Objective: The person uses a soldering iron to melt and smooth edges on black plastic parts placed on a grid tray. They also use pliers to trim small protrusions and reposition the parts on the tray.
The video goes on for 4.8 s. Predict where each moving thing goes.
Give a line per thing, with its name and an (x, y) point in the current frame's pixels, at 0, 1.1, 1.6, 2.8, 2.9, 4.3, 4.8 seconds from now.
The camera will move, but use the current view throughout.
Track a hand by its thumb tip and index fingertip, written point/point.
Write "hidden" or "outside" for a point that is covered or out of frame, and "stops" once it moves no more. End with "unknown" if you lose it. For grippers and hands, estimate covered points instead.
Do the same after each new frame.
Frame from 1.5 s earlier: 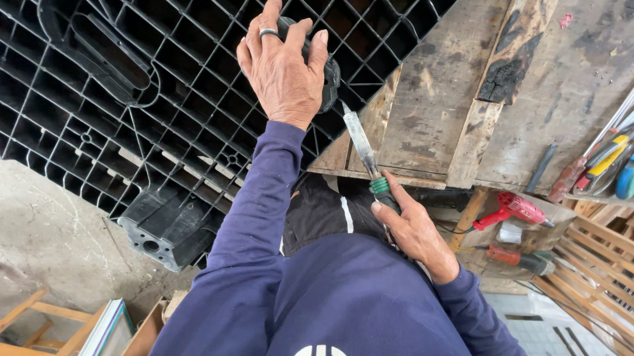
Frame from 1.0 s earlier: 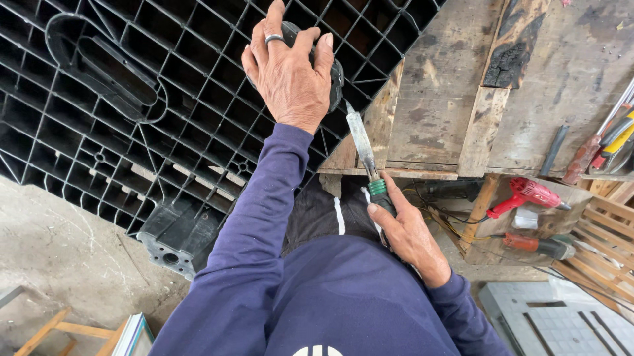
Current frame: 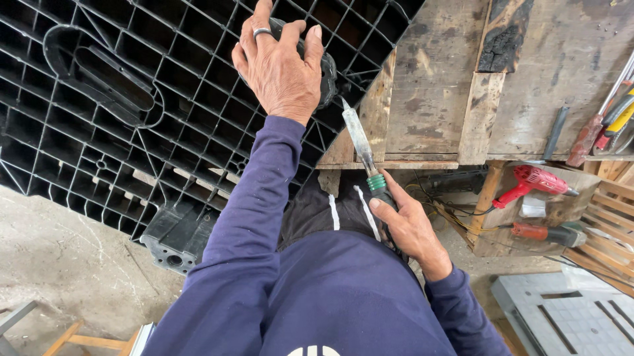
soldering iron with green taped handle: (375, 182) (375, 181) (379, 184) (390, 169) (392, 174) (365, 187) (371, 190)
left hand: (318, 30)/(303, 31) (316, 30)/(299, 31) (317, 30)/(300, 31) (309, 26)/(294, 29) (303, 27)/(290, 28) (330, 24)/(313, 40) (332, 26)/(318, 42)
right hand: (373, 202)/(381, 170) (370, 201)/(378, 169) (377, 207)/(381, 173) (389, 191)/(389, 155) (393, 196)/(394, 159) (359, 206)/(374, 167) (368, 212)/(379, 177)

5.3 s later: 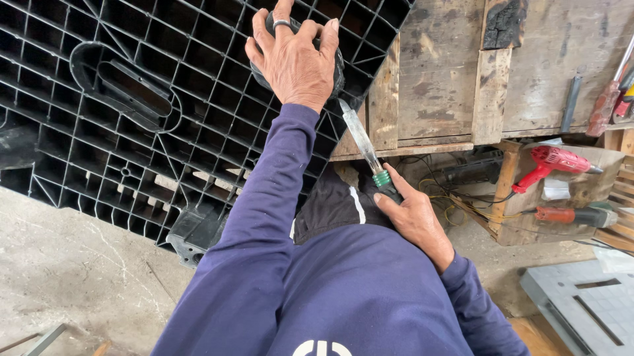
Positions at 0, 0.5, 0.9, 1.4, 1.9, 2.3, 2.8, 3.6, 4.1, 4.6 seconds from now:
soldering iron with green taped handle: (381, 179) (396, 163) (397, 118) (396, 109) (394, 95) (386, 96) (385, 97) (390, 102) (395, 103) (386, 104)
left hand: (336, 25)/(322, 46) (329, 21)/(317, 40) (303, 19)/(295, 29) (300, 23)/(296, 32) stops
right hand: (377, 197)/(385, 164) (395, 188)/(399, 148) (407, 141)/(394, 101) (406, 131)/(394, 100) (406, 116)/(394, 86) (395, 117)/(377, 82) (393, 119)/(382, 83) (396, 123)/(392, 87) (409, 124)/(405, 93) (392, 126)/(389, 92)

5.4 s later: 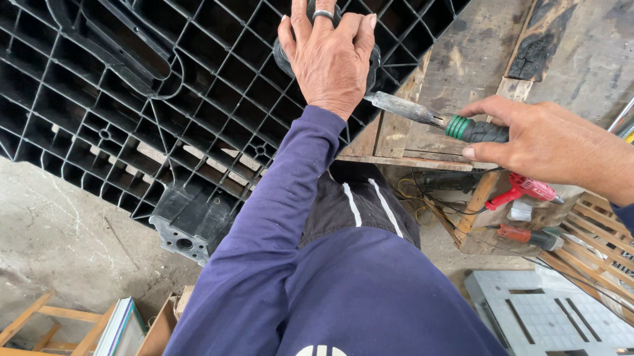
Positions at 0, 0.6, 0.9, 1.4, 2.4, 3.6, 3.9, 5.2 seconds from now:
soldering iron with green taped handle: (458, 127) (461, 174) (403, 200) (380, 200) (394, 203) (413, 155) (406, 158) (374, 170)
left hand: (373, 19)/(361, 24) (375, 23)/(364, 32) (388, 30)/(375, 38) (388, 30)/(375, 36) (389, 28)/(379, 32) (384, 26)/(373, 31) (384, 24)/(373, 31) (377, 28)/(369, 32)
right hand: (467, 153)/(470, 114) (457, 199)/(453, 177) (408, 215)/(387, 201) (376, 210)/(364, 202) (413, 206)/(379, 206) (429, 162)/(409, 163) (424, 163)/(399, 168) (386, 174)/(360, 182)

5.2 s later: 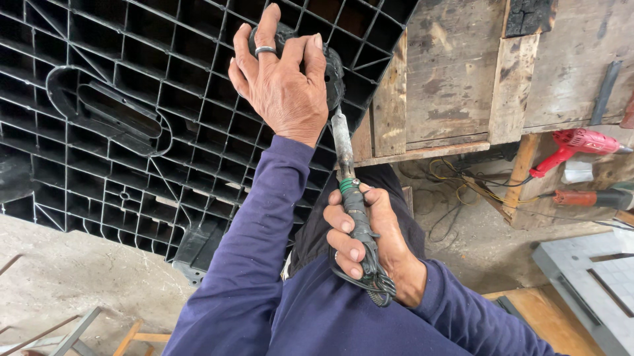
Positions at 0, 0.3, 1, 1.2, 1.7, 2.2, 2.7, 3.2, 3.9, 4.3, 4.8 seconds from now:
soldering iron with green taped handle: (349, 186) (347, 188) (347, 191) (346, 191) (344, 192) (377, 209) (423, 178) (416, 154) (404, 151) (396, 152) (396, 157)
left hand: (319, 41)/(314, 44) (318, 38)/(312, 42) (317, 37)/(310, 44) (316, 36)/(310, 44) (315, 35)/(310, 45) (319, 36)/(312, 43) (317, 37)/(310, 44) (313, 34)/(307, 38) (310, 38)/(305, 44) (306, 37)/(301, 43) (304, 35)/(301, 44)
right hand: (363, 186)/(336, 202) (361, 189)/(333, 204) (361, 191)/(335, 206) (360, 192)/(334, 206) (359, 192)/(333, 207) (392, 208)/(366, 227) (431, 204)/(427, 157) (433, 183)/(418, 139) (428, 152)/(414, 167) (417, 151)/(406, 171) (414, 153)/(399, 166)

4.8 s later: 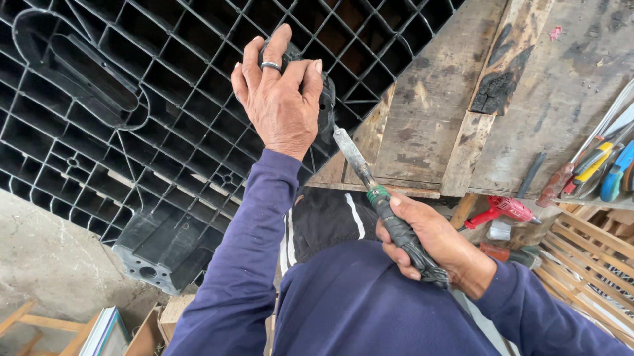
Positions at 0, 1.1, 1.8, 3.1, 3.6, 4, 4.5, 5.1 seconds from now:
soldering iron with green taped handle: (377, 195) (382, 195) (381, 183) (369, 186) (373, 184) (369, 199) (362, 209) (356, 187)
left hand: (320, 63)/(314, 69) (321, 65)/(313, 72) (320, 65)/(312, 73) (315, 65)/(307, 71) (312, 70)/(303, 76) stops
right hand: (395, 195)/(378, 203) (404, 198)/(395, 219) (404, 188)/(399, 212) (387, 186)/(376, 216) (394, 188)/(387, 217) (391, 204)/(376, 220) (383, 213)/(370, 253) (373, 196)/(352, 204)

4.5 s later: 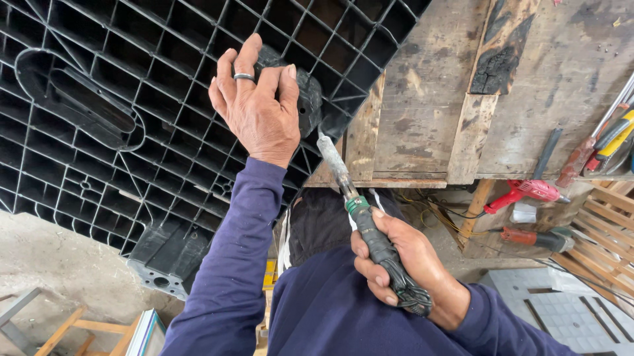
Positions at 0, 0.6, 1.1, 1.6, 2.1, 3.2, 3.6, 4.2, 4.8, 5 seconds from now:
soldering iron with green taped handle: (356, 205) (348, 183) (344, 179) (363, 185) (358, 185) (355, 163) (343, 172) (327, 175) (336, 177) (333, 183)
right hand: (379, 206)/(366, 248) (366, 190)/(345, 200) (366, 191)/(335, 190) (385, 186)/(377, 216) (381, 191)/(370, 206) (365, 179)/(367, 152) (374, 182)/(365, 214) (354, 191)/(344, 221) (366, 191)/(359, 224) (363, 197)/(355, 232)

